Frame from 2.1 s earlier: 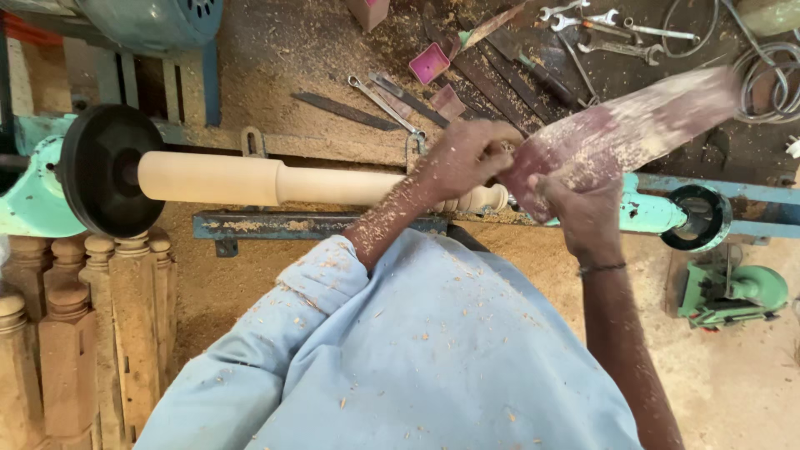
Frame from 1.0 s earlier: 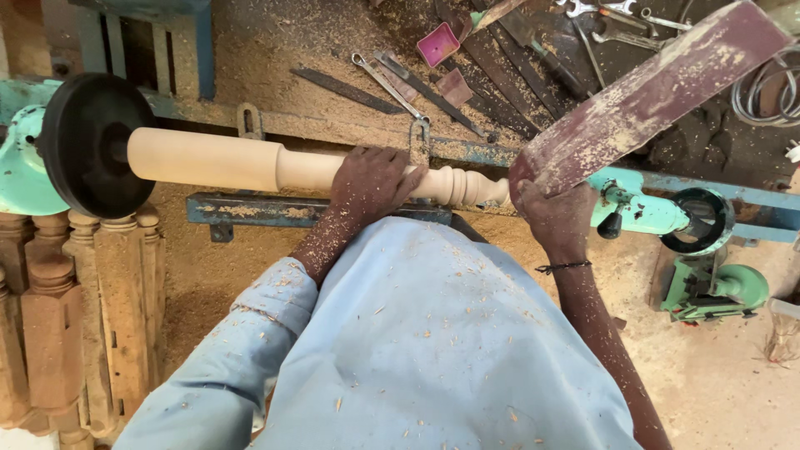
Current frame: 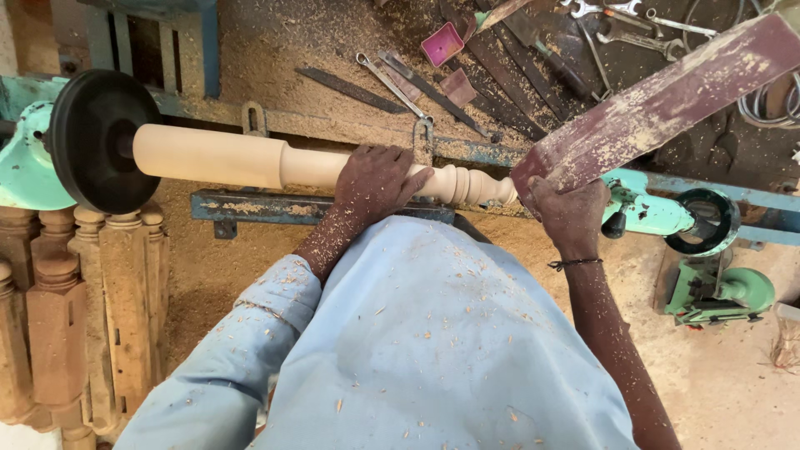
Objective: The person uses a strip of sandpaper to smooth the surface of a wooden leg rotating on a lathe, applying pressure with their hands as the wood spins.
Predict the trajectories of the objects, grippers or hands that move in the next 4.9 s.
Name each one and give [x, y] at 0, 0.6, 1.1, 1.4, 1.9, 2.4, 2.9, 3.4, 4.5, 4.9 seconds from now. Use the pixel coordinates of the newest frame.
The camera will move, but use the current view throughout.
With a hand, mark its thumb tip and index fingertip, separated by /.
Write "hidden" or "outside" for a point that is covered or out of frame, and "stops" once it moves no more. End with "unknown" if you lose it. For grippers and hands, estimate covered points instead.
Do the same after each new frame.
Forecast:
maroon sandpaper strip: [656, 110] [651, 103] [650, 105] [619, 116] [620, 93] [612, 84] [609, 81] [608, 100] [576, 71] [639, 90]
right hand: [535, 179]/[543, 182] [531, 180]/[541, 178] [527, 175]/[537, 170] [503, 173]/[517, 167] [502, 175]/[513, 156] [503, 175]/[513, 166] [500, 173]/[511, 169] [491, 174]/[501, 185] [479, 170]/[495, 163] [542, 143]/[551, 117]

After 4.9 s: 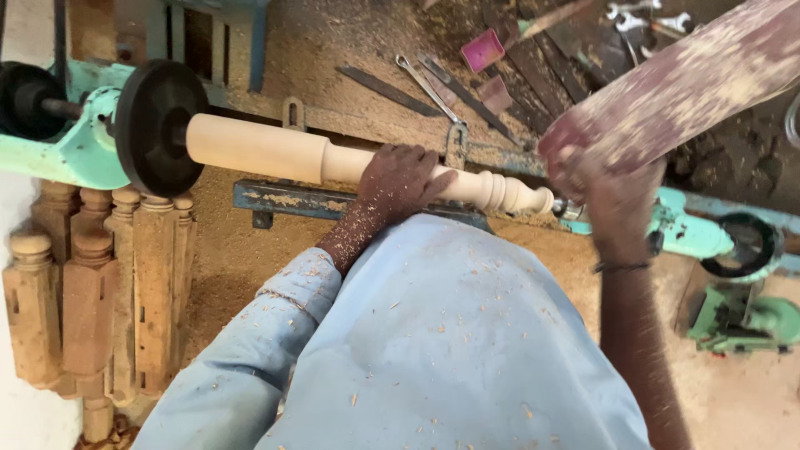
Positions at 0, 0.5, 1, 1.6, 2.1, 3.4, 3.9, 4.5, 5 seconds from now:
maroon sandpaper strip: [669, 100] [558, 132] [520, 121] [508, 110] [504, 110] [582, 136] [604, 131] [588, 117] [634, 102]
left hand: [449, 180]/[428, 167] [450, 180]/[427, 167] [452, 181]/[429, 168] [452, 183]/[429, 166] [452, 183]/[427, 169] [467, 193]/[440, 173] [476, 180]/[452, 173] [539, 169]/[520, 120] [621, 139]/[611, 134]
right hand: [567, 149]/[578, 123] [520, 173]/[521, 167] [504, 183]/[513, 175] [501, 173]/[509, 153] [499, 171]/[510, 146] [622, 152]/[627, 150] [635, 145]/[635, 141] [665, 101]/[656, 100] [700, 96]/[671, 63]

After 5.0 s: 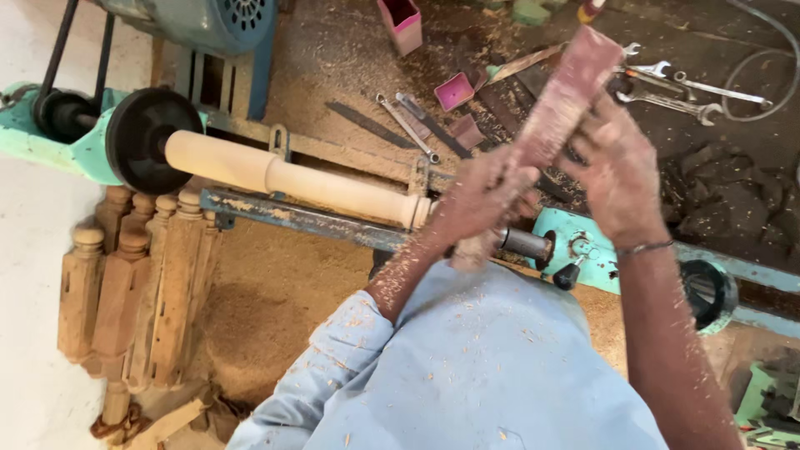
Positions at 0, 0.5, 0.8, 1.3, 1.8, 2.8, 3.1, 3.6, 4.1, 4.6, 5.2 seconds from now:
maroon sandpaper strip: [544, 135] [473, 190] [422, 219] [413, 284] [399, 292] [379, 311] [356, 346] [356, 252] [350, 251] [346, 249] [338, 245]
left hand: [530, 171]/[535, 167] [467, 225]/[472, 227] [382, 218]/[381, 225] [356, 221]/[359, 184] [362, 225]/[370, 186] [366, 225]/[370, 193] [377, 193]/[392, 193] [376, 222]/[378, 215] [371, 218]/[366, 210] [369, 221]/[363, 211] [344, 212]/[359, 206]
right hand: [597, 129]/[586, 95] [493, 138]/[483, 118] [436, 158]/[441, 144] [408, 216]/[421, 212] [389, 222]/[405, 207] [382, 259]/[402, 250] [367, 275]/[386, 268] [334, 274]/[372, 247] [329, 272]/[367, 243] [326, 272]/[364, 245] [318, 272]/[353, 243]

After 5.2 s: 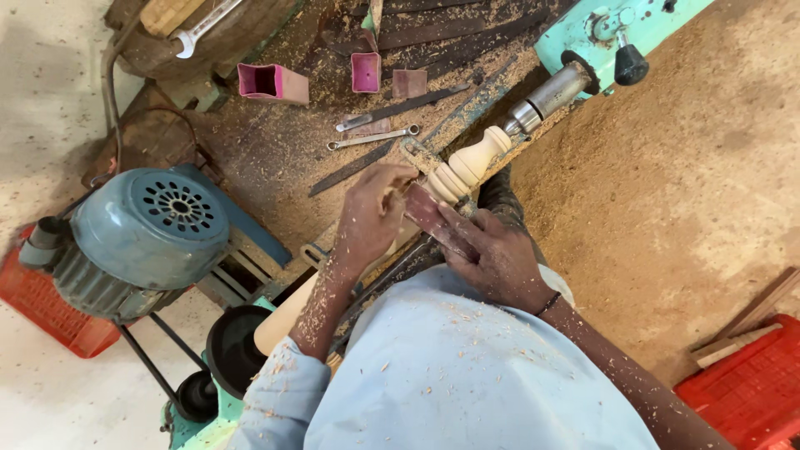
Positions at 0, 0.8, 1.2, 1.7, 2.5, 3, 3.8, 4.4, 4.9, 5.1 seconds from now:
maroon sandpaper strip: [438, 221] [456, 213] [453, 212] [452, 217] [449, 217] [447, 214] [449, 225] [450, 212] stops
left hand: [411, 195]/[415, 178] [437, 205]/[440, 180] [439, 204]/[438, 183] [435, 211]/[435, 190] [432, 211]/[434, 180] [435, 209]/[433, 181] [420, 221]/[427, 191] [431, 209]/[433, 173] stops
right hand: [451, 255]/[444, 206] [455, 228]/[454, 191] [453, 226]/[446, 190] [456, 232]/[449, 196] [453, 235]/[448, 189] [452, 234]/[446, 191] [456, 243]/[441, 199] [457, 234]/[446, 186] stops

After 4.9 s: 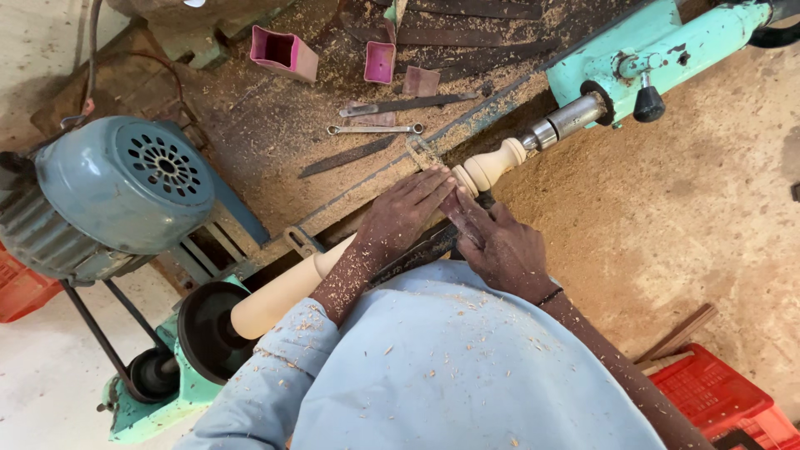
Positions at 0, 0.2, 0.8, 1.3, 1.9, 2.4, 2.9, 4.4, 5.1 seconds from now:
maroon sandpaper strip: [462, 217] [464, 218] [460, 215] [506, 224] [515, 211] [520, 208] [526, 204] [497, 188] [521, 178]
left hand: [441, 211]/[451, 180] [438, 211]/[452, 181] [443, 209]/[444, 186] [452, 157]/[458, 147] [453, 151]/[458, 140] [448, 148]/[458, 139] [443, 152]/[459, 144] [447, 163]/[460, 152] [419, 134]/[428, 103]
right hand: [462, 243]/[460, 192] [462, 244]/[461, 192] [467, 231]/[459, 192] [484, 190]/[472, 184] [485, 178]/[476, 160] [485, 175]/[473, 155] [482, 171]/[471, 149] [478, 187]/[464, 151] [495, 157]/[481, 133]

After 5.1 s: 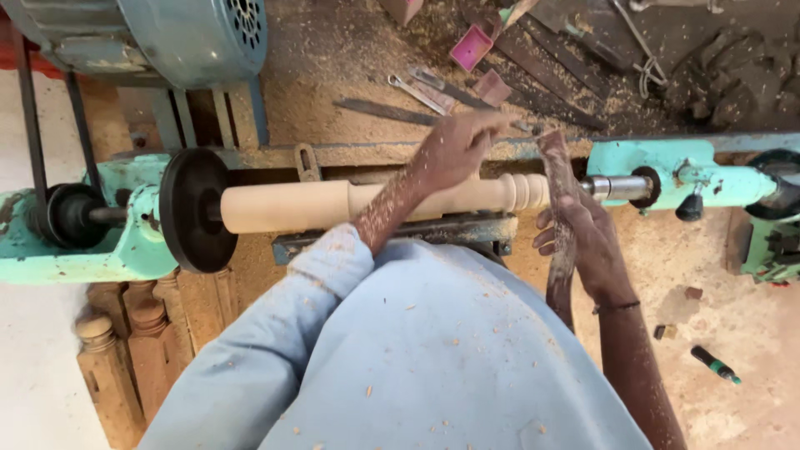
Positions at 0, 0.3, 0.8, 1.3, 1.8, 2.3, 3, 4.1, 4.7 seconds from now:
maroon sandpaper strip: [562, 225] [547, 230] [532, 228] [538, 238] [530, 240] [507, 204] [546, 229] [512, 212] [492, 223]
left hand: [487, 142]/[511, 122] [503, 161]/[528, 136] [503, 165]/[510, 162] [498, 168]/[507, 166] [492, 177]/[507, 176] [482, 186]/[506, 174] [500, 155]/[525, 133] [494, 186]/[511, 175] [484, 205]/[492, 194]
right hand: [558, 198]/[543, 173] [537, 195]/[520, 185] [526, 195]/[509, 204] [526, 201]/[516, 216] [515, 211]/[510, 194] [499, 217]/[510, 185] [550, 204]/[532, 204] [507, 213]/[511, 188] [490, 240]/[496, 210]

